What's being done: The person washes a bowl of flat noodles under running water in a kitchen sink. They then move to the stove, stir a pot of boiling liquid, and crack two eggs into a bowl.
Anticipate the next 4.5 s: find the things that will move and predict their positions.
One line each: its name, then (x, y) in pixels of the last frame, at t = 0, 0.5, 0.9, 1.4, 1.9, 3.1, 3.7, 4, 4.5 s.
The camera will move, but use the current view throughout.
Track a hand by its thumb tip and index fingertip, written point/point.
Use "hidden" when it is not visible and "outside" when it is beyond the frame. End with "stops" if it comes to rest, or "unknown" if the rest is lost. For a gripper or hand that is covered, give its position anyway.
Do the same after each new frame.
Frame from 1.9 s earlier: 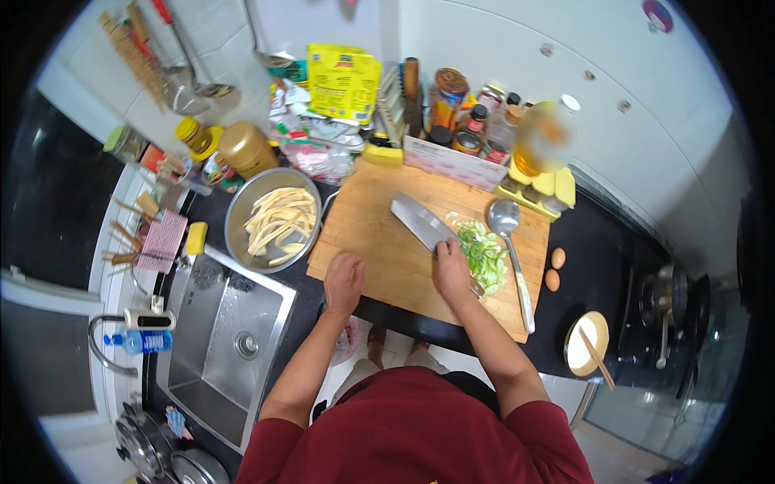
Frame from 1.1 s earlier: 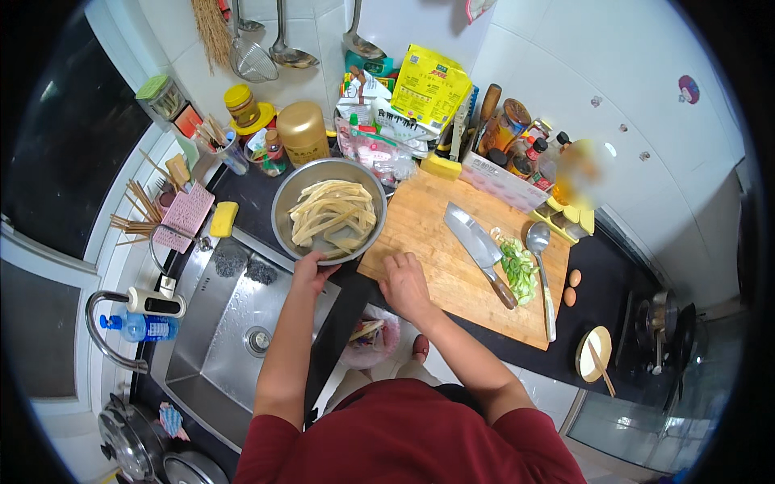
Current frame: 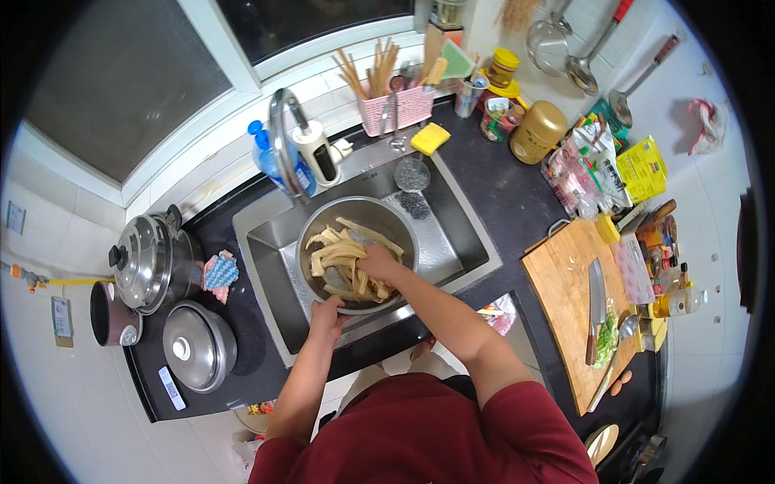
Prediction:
stainless steel bowl: (357, 255) (326, 251) (329, 258) (331, 257) (316, 254) (301, 254) (292, 258) (286, 259) (276, 254)
pale yellow flat noodles: (350, 263) (313, 254) (316, 271) (326, 270) (307, 264) (290, 263) (278, 266) (271, 265) (257, 262)
left hand: (340, 299)/(334, 291) (314, 295)/(310, 284) (312, 303)/(310, 293) (315, 302)/(308, 296) (297, 300)/(295, 294) (274, 296)/(271, 288) (258, 292)/(254, 278) (248, 289)/(248, 275) (237, 272)/(225, 263)
right hand: (357, 262)/(359, 255) (326, 273)/(340, 230) (325, 290)/(333, 264) (323, 289)/(321, 256) (309, 285)/(321, 248) (295, 265)/(304, 239) (282, 268)/(293, 245) (273, 268)/(286, 244) (258, 262)/(272, 240)

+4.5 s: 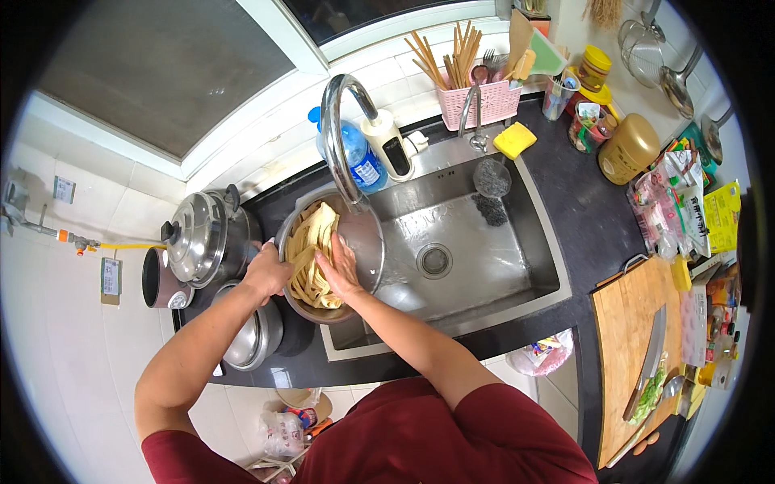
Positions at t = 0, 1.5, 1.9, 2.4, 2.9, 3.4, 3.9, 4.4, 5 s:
stainless steel bowl: (331, 257) (305, 260) (339, 258) (382, 254) (392, 261) (406, 268) (421, 276) (416, 271) (413, 268)
pale yellow flat noodles: (312, 258) (286, 260) (333, 265) (388, 260) (399, 267) (409, 279) (423, 289) (435, 274) (416, 268)
left hand: (290, 266)/(280, 255) (277, 267)/(248, 251) (298, 286)/(301, 276) (350, 293)/(349, 286) (364, 295)/(364, 290) (377, 301)/(377, 297) (388, 309)/(391, 301) (384, 303)/(384, 297) (381, 303)/(383, 293)
right hand: (317, 255)/(334, 233) (287, 255)/(297, 233) (333, 256)/(351, 237) (418, 156)/(416, 136) (440, 182)/(432, 156) (405, 267)/(411, 243) (411, 287)/(418, 270) (405, 301)/(405, 288) (412, 272)/(423, 248)

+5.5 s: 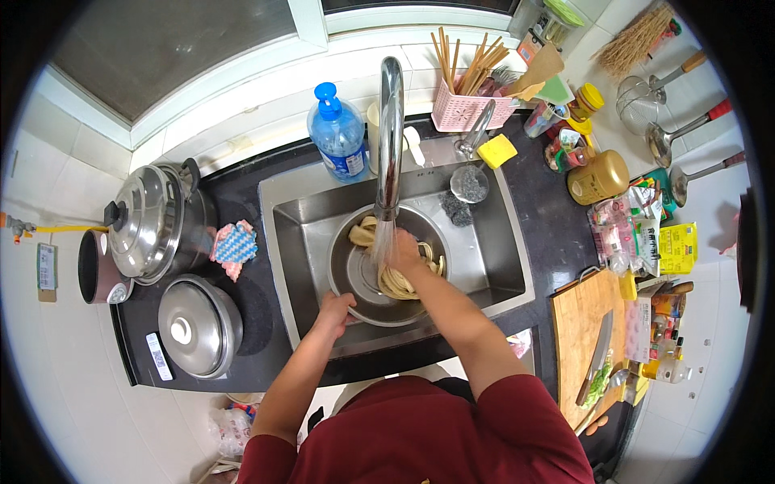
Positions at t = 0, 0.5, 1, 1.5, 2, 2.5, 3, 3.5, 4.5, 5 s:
pale yellow flat noodles: (398, 260) (367, 258) (367, 270) (381, 262) (379, 265) (365, 260) (384, 271) (373, 271) (371, 259) (380, 269)
right hand: (376, 253)/(384, 229) (380, 290)/(381, 250) (365, 284)/(367, 270) (363, 268)/(375, 224) (375, 253)/(386, 227) (369, 275)/(376, 249) (352, 267)/(359, 245) (376, 254)/(396, 225) (348, 281)/(361, 235) (391, 271)/(398, 244)

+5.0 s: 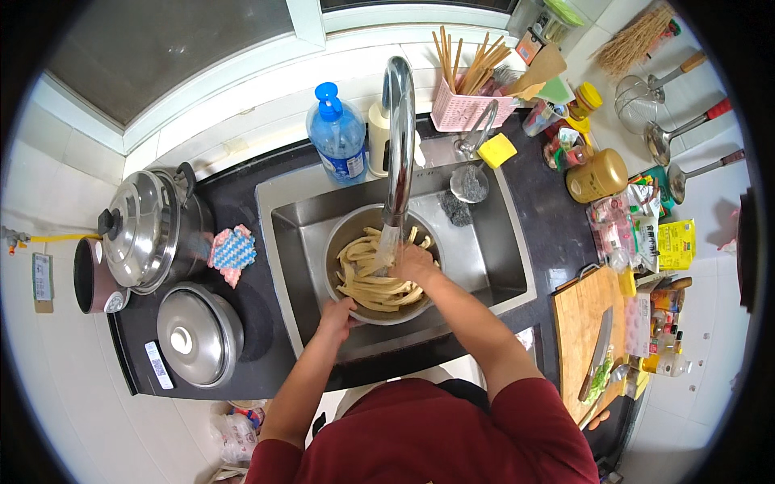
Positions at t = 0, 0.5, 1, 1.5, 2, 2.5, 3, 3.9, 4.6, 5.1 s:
pale yellow flat noodles: (380, 271) (393, 249) (363, 271) (378, 265) (366, 265) (376, 265) (398, 266) (391, 256) (382, 265) (372, 258)
right hand: (392, 273)/(398, 246) (375, 253)/(379, 228) (368, 283)/(380, 247) (356, 256)/(378, 222) (382, 283)/(384, 245) (360, 291)/(369, 242) (386, 254)/(388, 229) (351, 289)/(353, 260) (375, 272)/(375, 243) (388, 272)/(375, 245)

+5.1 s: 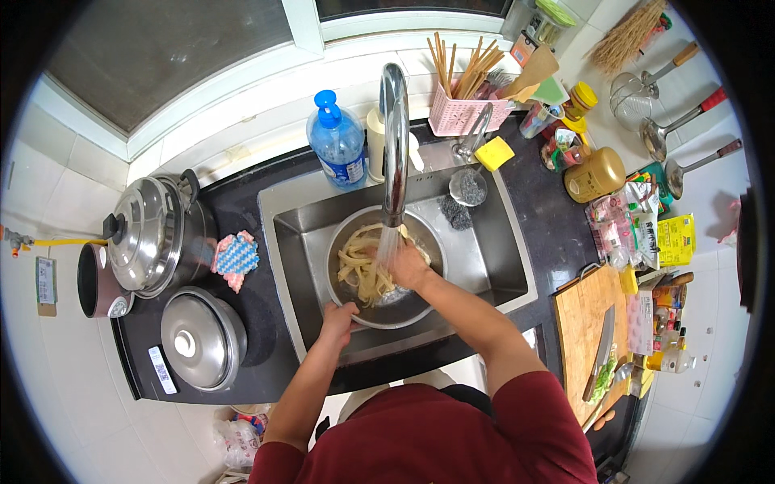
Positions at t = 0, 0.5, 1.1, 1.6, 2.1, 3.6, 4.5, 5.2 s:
pale yellow flat noodles: (374, 263) (383, 262) (379, 258) (377, 264) (381, 277) (372, 265) (378, 264) (386, 273)
right hand: (390, 276)/(377, 249) (363, 284)/(350, 250) (396, 291)/(388, 257) (372, 287)/(383, 234) (385, 306)/(369, 268) (385, 253)/(392, 220) (356, 260)/(381, 222) (372, 285)/(384, 235)

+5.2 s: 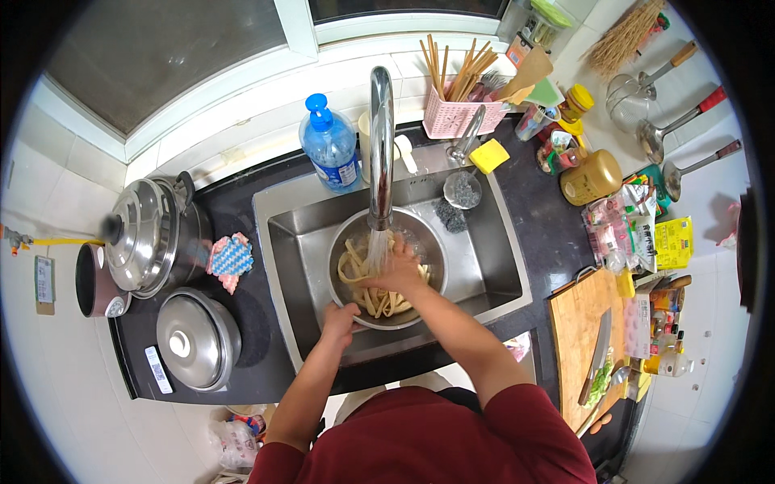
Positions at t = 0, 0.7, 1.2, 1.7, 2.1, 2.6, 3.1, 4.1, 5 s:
stainless steel bowl: (387, 267) (378, 268) (384, 264) (384, 264) (375, 265) (373, 262) (367, 263) (368, 269) (335, 273)
pale yellow flat noodles: (379, 276) (365, 269) (389, 262) (380, 268) (367, 274) (366, 263) (366, 264) (361, 272) (317, 270)
left hand: (357, 309)/(355, 296) (351, 311)/(349, 298) (350, 305)/(350, 293) (354, 306)/(350, 294) (347, 308)/(345, 297) (346, 305)/(343, 294) (341, 307)/(337, 293) (329, 307)/(332, 293) (291, 306)/(285, 282)
right hand: (365, 288)/(378, 238) (377, 295)/(374, 254) (350, 280)/(344, 256) (356, 276)/(377, 232) (373, 301)/(364, 253) (385, 265)/(384, 228) (408, 166)/(412, 166) (366, 273)/(384, 232) (317, 273)/(344, 235)

